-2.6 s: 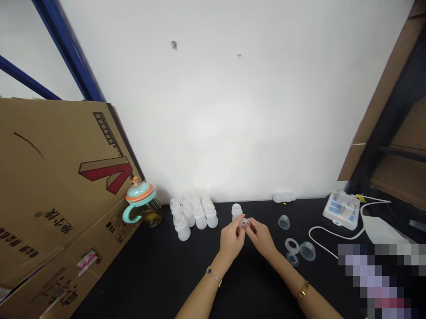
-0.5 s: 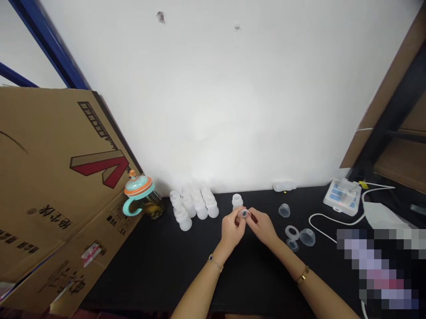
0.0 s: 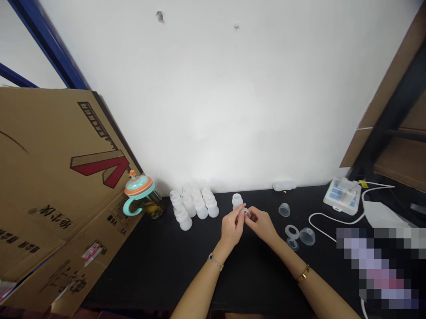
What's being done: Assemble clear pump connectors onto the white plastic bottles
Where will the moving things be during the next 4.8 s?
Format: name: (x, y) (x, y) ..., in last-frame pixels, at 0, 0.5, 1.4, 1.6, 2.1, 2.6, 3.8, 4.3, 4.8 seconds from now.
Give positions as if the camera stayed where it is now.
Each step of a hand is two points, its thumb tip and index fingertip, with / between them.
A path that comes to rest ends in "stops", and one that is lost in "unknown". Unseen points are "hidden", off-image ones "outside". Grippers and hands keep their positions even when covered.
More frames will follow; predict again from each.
clear silicone nipple with collar: (246, 213) (249, 209) (253, 205) (254, 205) (258, 202) (262, 201) stops
white plastic bottle: (238, 201) (238, 201) (238, 201) (238, 205) (238, 205) (247, 211) (251, 216) stops
left hand: (243, 212)/(246, 205) (242, 212)/(245, 200) (239, 210)/(230, 197) (241, 211)/(231, 196) (240, 211)/(235, 201) (245, 218)/(244, 205) (251, 215)/(254, 214) (249, 214)/(253, 215) (248, 213)/(251, 216)
right hand: (243, 214)/(248, 221) (249, 202)/(241, 211) (251, 205)/(249, 198) (253, 203)/(250, 197) (258, 199)/(255, 196) (264, 197)/(260, 195) (262, 197)/(256, 197) stops

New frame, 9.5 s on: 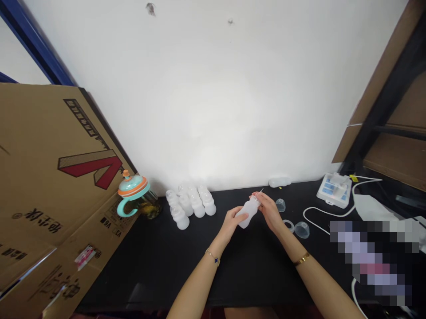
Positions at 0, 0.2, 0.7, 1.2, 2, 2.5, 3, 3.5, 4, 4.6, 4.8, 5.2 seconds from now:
left hand: (249, 213)/(251, 209) (250, 214)/(251, 210) (249, 213)/(251, 210) (249, 212)/(251, 210) (249, 213)/(250, 209) (249, 213)/(249, 208) (247, 213)/(246, 207) (248, 215)/(246, 207) (247, 214)/(245, 205) stops
right hand: (256, 193)/(253, 195) (256, 193)/(254, 196) (257, 193)/(253, 195) (256, 193)/(253, 195) (258, 193)/(252, 191) (256, 194)/(252, 192) (254, 195)/(251, 194) (255, 194)/(252, 192) (256, 195)/(250, 191) (253, 196)/(248, 192) (254, 196)/(249, 192) (248, 205)/(249, 191)

